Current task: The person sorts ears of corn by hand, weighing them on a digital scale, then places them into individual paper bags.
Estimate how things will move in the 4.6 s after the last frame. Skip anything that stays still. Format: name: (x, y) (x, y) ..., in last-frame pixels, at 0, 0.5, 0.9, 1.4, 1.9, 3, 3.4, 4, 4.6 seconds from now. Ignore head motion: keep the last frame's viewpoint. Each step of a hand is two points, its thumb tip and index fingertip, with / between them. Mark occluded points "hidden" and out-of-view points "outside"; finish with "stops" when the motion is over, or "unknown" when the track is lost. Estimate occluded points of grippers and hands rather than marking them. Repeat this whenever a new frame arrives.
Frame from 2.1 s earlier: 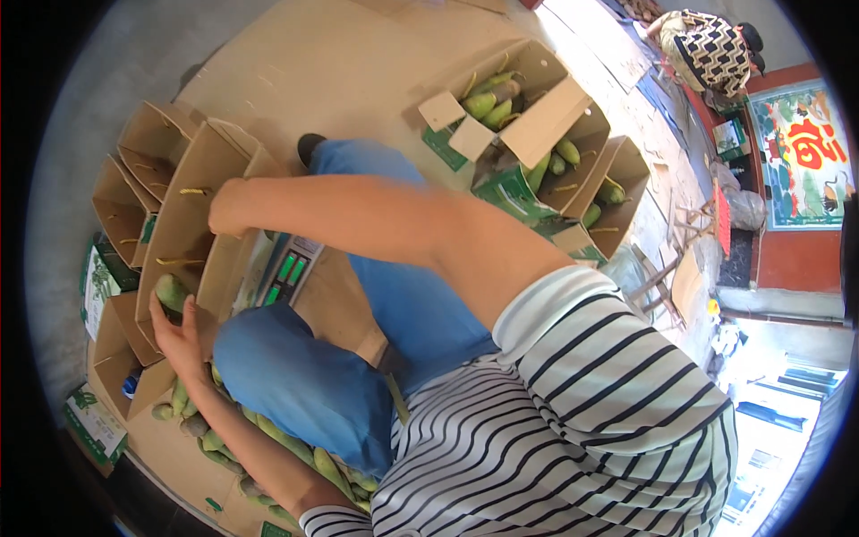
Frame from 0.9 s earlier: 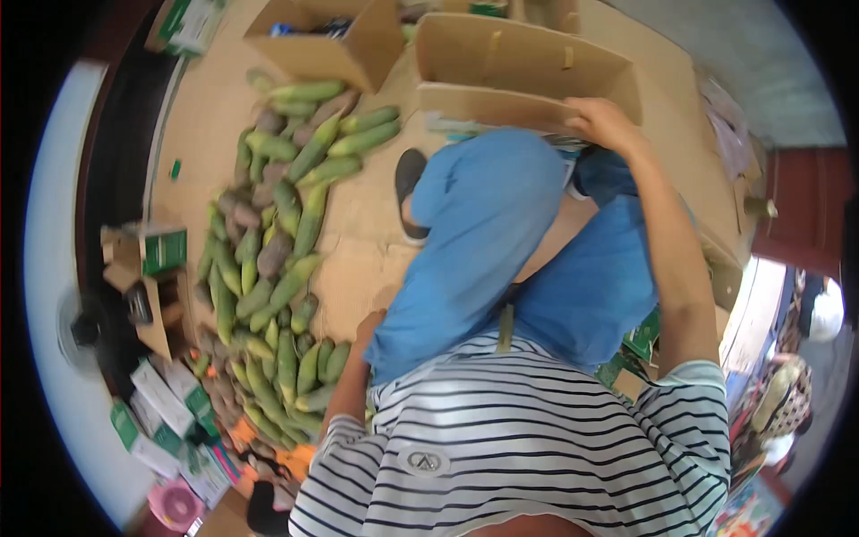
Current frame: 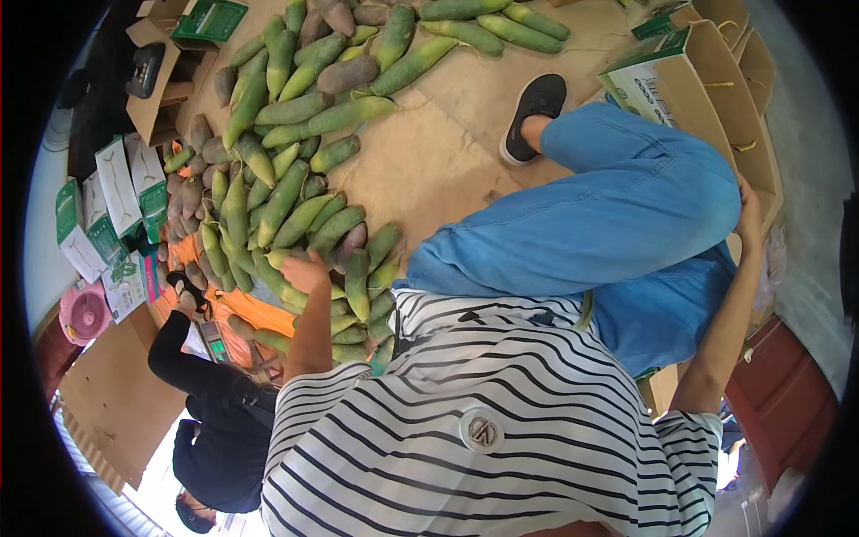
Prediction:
grey-green radish with pale tip: (293, 259) (322, 245) (419, 120) (444, 146) stops
green radish with yellow-green tip: (357, 285) (357, 285) (360, 297) (388, 196) (451, 87) stops
dark green radish: (381, 247) (381, 247) (381, 247) (381, 247) (388, 238) (411, 88) stops
long green radish: (336, 231) (336, 231) (336, 231) (336, 231) (336, 231) (336, 229) (358, 222) (392, 58) (475, 5)
purple-brown radish: (350, 246) (350, 246) (350, 246) (350, 246) (350, 246) (350, 246) (350, 246) (350, 246) (373, 188)
left hand: (315, 250)/(294, 254) (322, 226)/(325, 240) (370, 242)/(348, 236) (397, 207)/(376, 183) (387, 254)/(378, 235) (324, 256)/(308, 248) (355, 255)/(335, 243) (354, 169)/(344, 161) (383, 208)/(369, 201)

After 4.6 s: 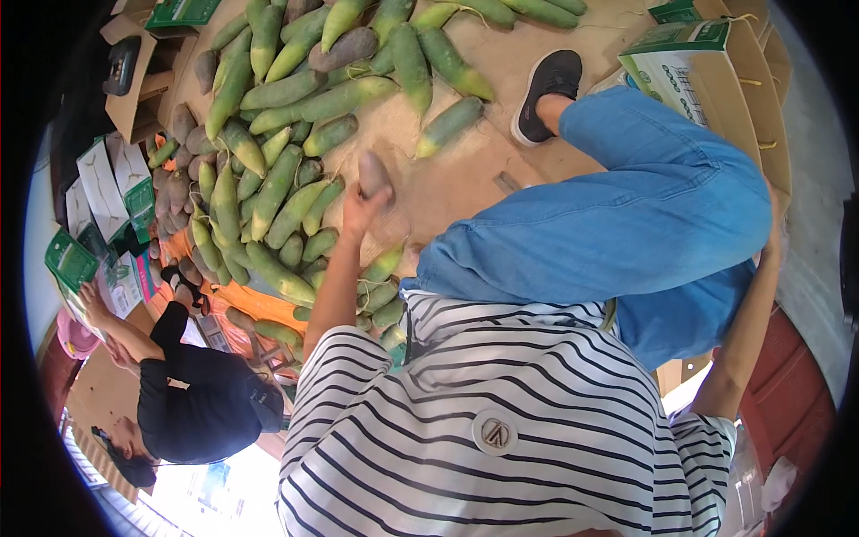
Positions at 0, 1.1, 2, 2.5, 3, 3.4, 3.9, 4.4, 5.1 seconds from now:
green-printed cardboard box with yellow handles: (706, 91) (705, 89) (727, 118) (735, 117) (734, 123) (722, 119) stops
purple-brown radish: (374, 177) (390, 85) stops
slender green radish: hidden (412, 120) (456, 122) (456, 122) (456, 122) (456, 122) (450, 108) (459, 93) hidden
thick green radish: hidden hidden hidden (466, 124) (770, 135) hidden hidden hidden hidden
left hand: (384, 194)/(368, 187) (323, 168)/(295, 167) (359, 179)/(369, 176) (493, 88)/(472, 63) (747, 106)/(781, 107) (585, 7)/outside (433, 129)/(429, 100) (444, 103)/(429, 73) (587, 24)/(578, 15)
right hand: (752, 182)/(748, 164) (758, 178)/(747, 166) (734, 165)/(735, 151) (720, 153)/(722, 142) (723, 165)/(726, 155) (731, 167)/(733, 155) (737, 176)/(739, 165) (731, 165)/(737, 158) (733, 169)/(738, 157)

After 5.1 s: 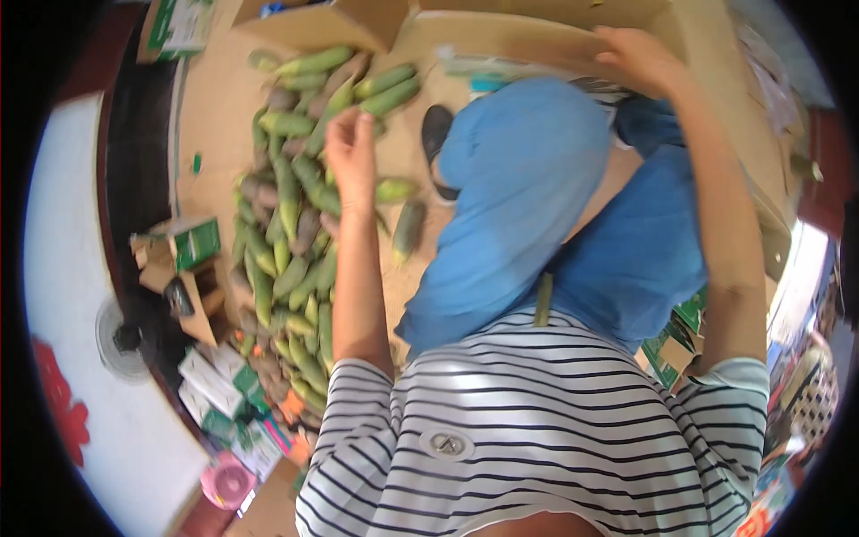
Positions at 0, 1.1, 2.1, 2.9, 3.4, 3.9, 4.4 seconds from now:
green-printed cardboard box with yellow handles: (544, 38) (526, 40) (544, 35) (528, 47) (537, 40) (549, 45) (539, 47)
grey-green radish with pale tip: (407, 231) (375, 201) (505, 38) stops
dark green radish: (329, 201) (329, 201) (329, 201) (329, 201) (329, 201) (329, 201) (361, 222)
purple-brown radish: (330, 226) (330, 226) (330, 226) (339, 242) (339, 142) (541, 28) (541, 28)
left hand: (361, 123)/(357, 120) (399, 215)/(383, 204) (372, 90)/(354, 76) (355, 239)/(343, 251) (370, 156)/(344, 137) (396, 125)/(375, 107) (360, 214)/(361, 227)
right hand: (598, 59)/(593, 42) (585, 64)/(589, 42) (589, 72)/(591, 55) (586, 70)/(589, 53) (585, 73)/(589, 54) (599, 64)/(596, 41) (592, 63)/(597, 50)

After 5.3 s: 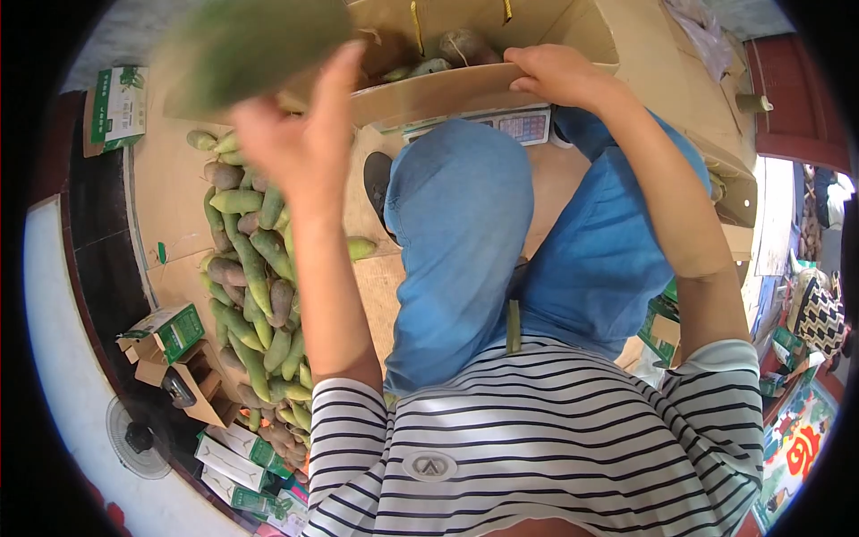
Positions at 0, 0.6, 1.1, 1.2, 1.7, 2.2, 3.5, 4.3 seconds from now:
green radish with yellow-green tip: (354, 248) (354, 248) (334, 254) (339, 248) (244, 65) (447, 36) stops
left hand: (339, 57)/(294, 41) (350, 253)/(339, 255) (336, 248)/(339, 255) (341, 247)/(340, 251) (246, 78)/(229, 69) (332, 167)/(318, 125) (435, 85)/(409, 58) (434, 88)/(411, 62)

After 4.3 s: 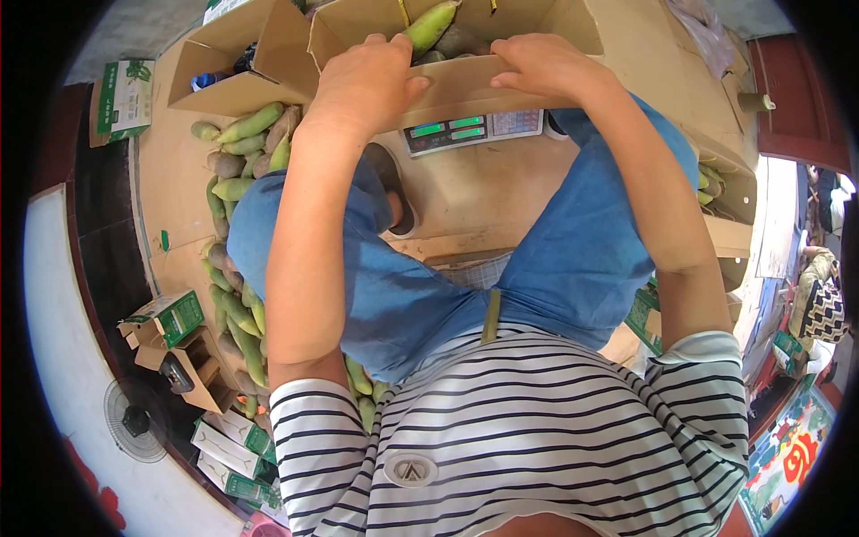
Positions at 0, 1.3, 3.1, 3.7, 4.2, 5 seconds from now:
green-printed cardboard box with yellow handles: (456, 60) (454, 62) (454, 53) (457, 55) (455, 54) (474, 37)
right hand: (502, 79)/(508, 59) (494, 80)/(503, 58) (496, 81)/(501, 62) (495, 81)/(501, 61) (497, 81)/(501, 64) (481, 83)/(479, 68)

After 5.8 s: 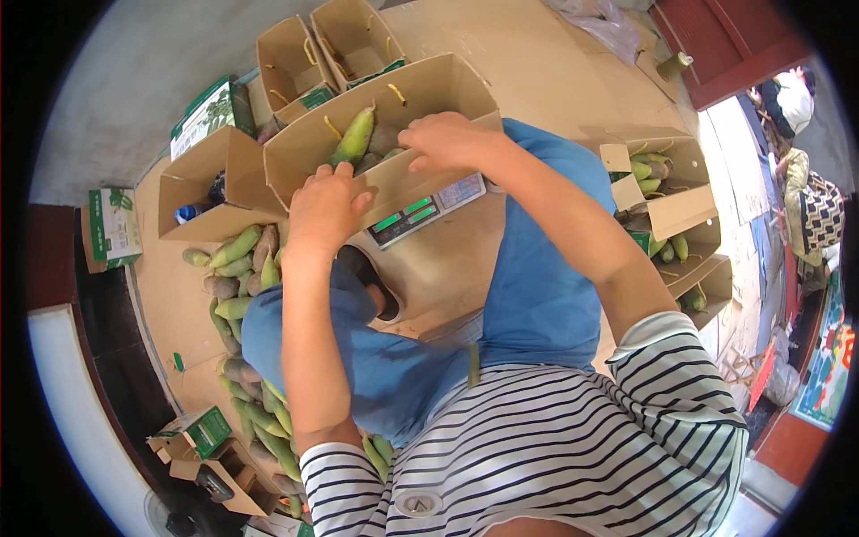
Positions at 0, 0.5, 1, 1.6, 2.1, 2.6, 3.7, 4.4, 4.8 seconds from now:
green-printed cardboard box with yellow handles: (380, 141) (296, 231) (293, 236) (368, 145) (386, 130) (482, 85) (626, 93) (558, 72) (558, 72)
grey-green radish with pale tip: (368, 162) (368, 162) (368, 162) (368, 162) (356, 179) (414, 145) hidden hidden hidden
green radish with yellow-green tip: (353, 140) (353, 140) (353, 140) (353, 140) (354, 144) (413, 111) hidden hidden hidden
purple-brown radish: (384, 140) (384, 140) (384, 140) (384, 140) (397, 137) (459, 106) hidden hidden hidden
left hand: (362, 199)/(347, 172) (325, 182)/(304, 165) (327, 176)/(307, 162) (289, 147)/(278, 124) (295, 152)/(286, 146) (356, 109)/(345, 103) (451, 238)/(452, 212) (386, 245)/(387, 228) (381, 251)/(381, 234)
right hand: (417, 166)/(414, 147) (440, 116)/(440, 112) (461, 117)/(464, 111) (413, 146)/(431, 185) (448, 134)/(461, 158) (517, 109)/(515, 126) (618, 72)/(614, 65) (382, 84)/(386, 77) (386, 22)/(390, 19)

